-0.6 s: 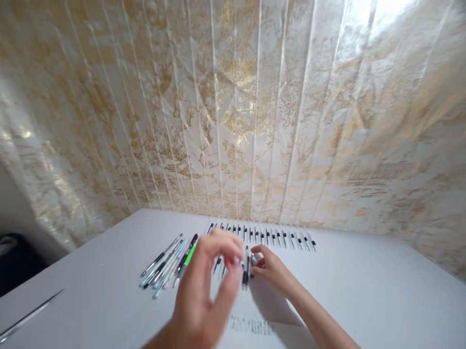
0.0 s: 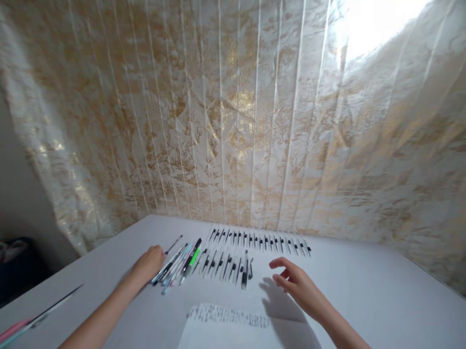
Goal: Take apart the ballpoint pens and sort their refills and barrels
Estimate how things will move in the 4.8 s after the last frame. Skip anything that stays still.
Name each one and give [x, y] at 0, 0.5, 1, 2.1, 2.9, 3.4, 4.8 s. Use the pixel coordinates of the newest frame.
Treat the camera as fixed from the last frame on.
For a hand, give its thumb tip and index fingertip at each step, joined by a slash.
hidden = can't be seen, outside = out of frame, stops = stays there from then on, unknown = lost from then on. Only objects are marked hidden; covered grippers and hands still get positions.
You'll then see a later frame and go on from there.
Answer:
clear pen barrel with black grip: [167, 251] [264, 273] [266, 272] [266, 280] [272, 260] [283, 275] [263, 272]
thin black ink refill: hidden hidden hidden hidden [250, 267] [261, 263] [256, 276]
left hand: [166, 252]/[163, 257] [255, 283]/[260, 292] [248, 279]/[247, 283] [244, 268]/[241, 285] [243, 265]/[242, 279] [244, 269]/[241, 276] [252, 302]/[256, 304]
right hand: [274, 276]/[270, 270] [266, 265]/[263, 274] [273, 261]/[271, 271] [272, 268]/[286, 289] [281, 256]/[282, 258] [286, 248]/[285, 252] [265, 270]/[261, 258]

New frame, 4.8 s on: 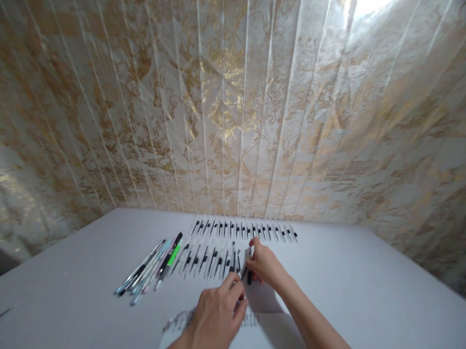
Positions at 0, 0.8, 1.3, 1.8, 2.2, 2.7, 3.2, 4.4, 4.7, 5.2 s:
clear pen cap with black clip: [239, 260] hidden hidden hidden hidden hidden hidden [242, 264] [248, 257] [247, 255]
clear pen barrel with black grip: [251, 265] [239, 263] stops
left hand: [240, 300]/[244, 301] [240, 305]/[242, 305] [241, 307]/[244, 303] [238, 301]/[240, 299] [232, 297]/[236, 296] [231, 294]/[235, 293] [229, 288]/[232, 286] [224, 259]/[224, 257] [225, 264]/[223, 259] [226, 267]/[225, 260]
right hand: [253, 261]/[248, 249] [258, 267]/[245, 254] [246, 269]/[242, 254] [254, 284]/[248, 268] [252, 299]/[244, 270] [247, 295]/[243, 268] [247, 288]/[244, 265] [246, 262]/[246, 263] [253, 251]/[251, 249] [253, 251]/[253, 251]

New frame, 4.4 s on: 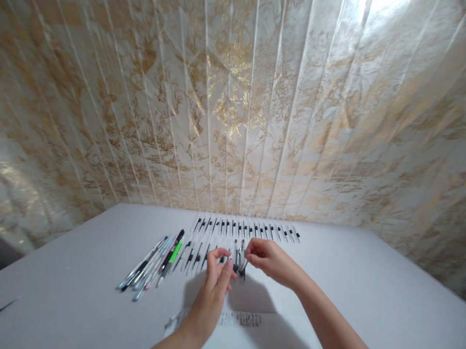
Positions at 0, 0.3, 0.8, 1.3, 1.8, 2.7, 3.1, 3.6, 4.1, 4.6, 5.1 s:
clear pen cap with black clip: [245, 264] [250, 256] stops
clear pen barrel with black grip: [143, 267] [143, 267] [143, 267] [143, 267] [143, 267] [143, 267] [143, 267] [151, 253] [159, 242] [252, 280] [252, 279]
left hand: [227, 258]/[227, 256] [228, 262]/[226, 257] [228, 266]/[227, 259] [228, 266]/[226, 259] [228, 270]/[227, 260] [229, 270]/[228, 260] [224, 261]/[224, 250] [149, 254]/[152, 255] [161, 246]/[162, 250] [234, 292]/[242, 289] [237, 288]/[242, 283]
right hand: [249, 261]/[249, 262] [256, 250]/[254, 248] [256, 250]/[255, 250] [258, 255]/[253, 255] [257, 266]/[251, 261] [258, 262]/[251, 259] [257, 259]/[257, 253] [255, 252]/[254, 248] [266, 268]/[270, 274] [265, 261]/[277, 281] [266, 263]/[279, 281]

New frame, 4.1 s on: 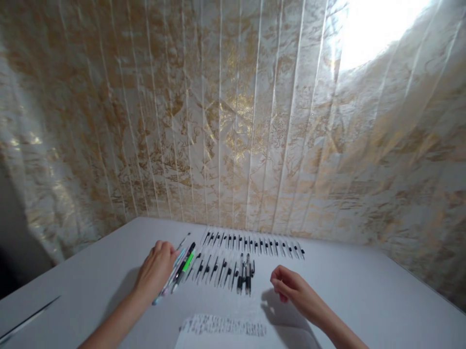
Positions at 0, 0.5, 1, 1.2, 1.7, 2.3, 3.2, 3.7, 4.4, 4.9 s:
clear pen barrel with black grip: [177, 249] [258, 288] [258, 287] [258, 282] [261, 279] [261, 278] [293, 276] [258, 269] [260, 273] [257, 273]
left hand: [179, 254]/[178, 258] [241, 301]/[249, 298] [245, 296]/[249, 292] [242, 290]/[241, 286] [241, 280]/[238, 296] [239, 276]/[235, 295] [247, 293]/[244, 305] [247, 294]/[245, 306] [246, 289]/[244, 302] [247, 286]/[244, 299]
right hand: [270, 278]/[274, 284] [270, 271]/[282, 292] [270, 272]/[283, 292] [274, 269]/[285, 289] [275, 266]/[284, 287] [272, 273]/[276, 287] [293, 258]/[301, 270] [263, 263]/[265, 271] [263, 269]/[262, 273] [261, 272]/[259, 276]

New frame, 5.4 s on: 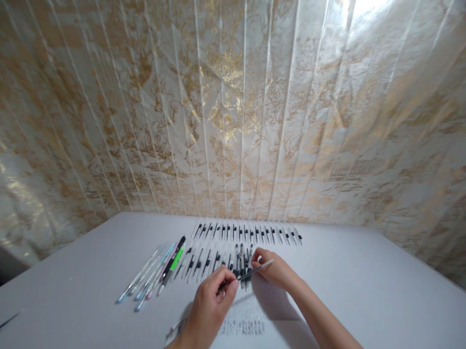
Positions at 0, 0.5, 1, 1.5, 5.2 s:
thin black ink refill: [255, 270] [255, 270] [242, 266] [262, 269] [252, 271]
right hand: [257, 264]/[253, 264] [258, 264]/[253, 257] [247, 255]/[245, 261] [258, 248]/[262, 258] [261, 272]/[265, 265]

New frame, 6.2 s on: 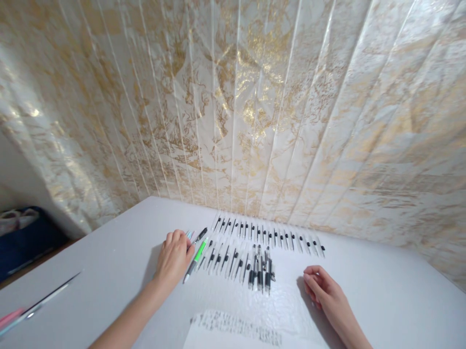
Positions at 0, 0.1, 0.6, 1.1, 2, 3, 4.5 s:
black pen with printed label: [193, 243] [192, 235] [272, 304] [269, 315] [267, 308] [271, 323] [290, 293]
left hand: [190, 244]/[190, 248] [192, 241]/[191, 244] [249, 311]/[254, 308] [255, 300]/[252, 336] [249, 297]/[242, 314] [260, 327]/[259, 335] [232, 299]/[237, 300]
right hand: [303, 273]/[305, 278] [303, 272]/[303, 278] [285, 284]/[289, 305] [288, 300]/[287, 315] [287, 298]/[284, 308] [280, 301]/[288, 320] [300, 280]/[301, 296]

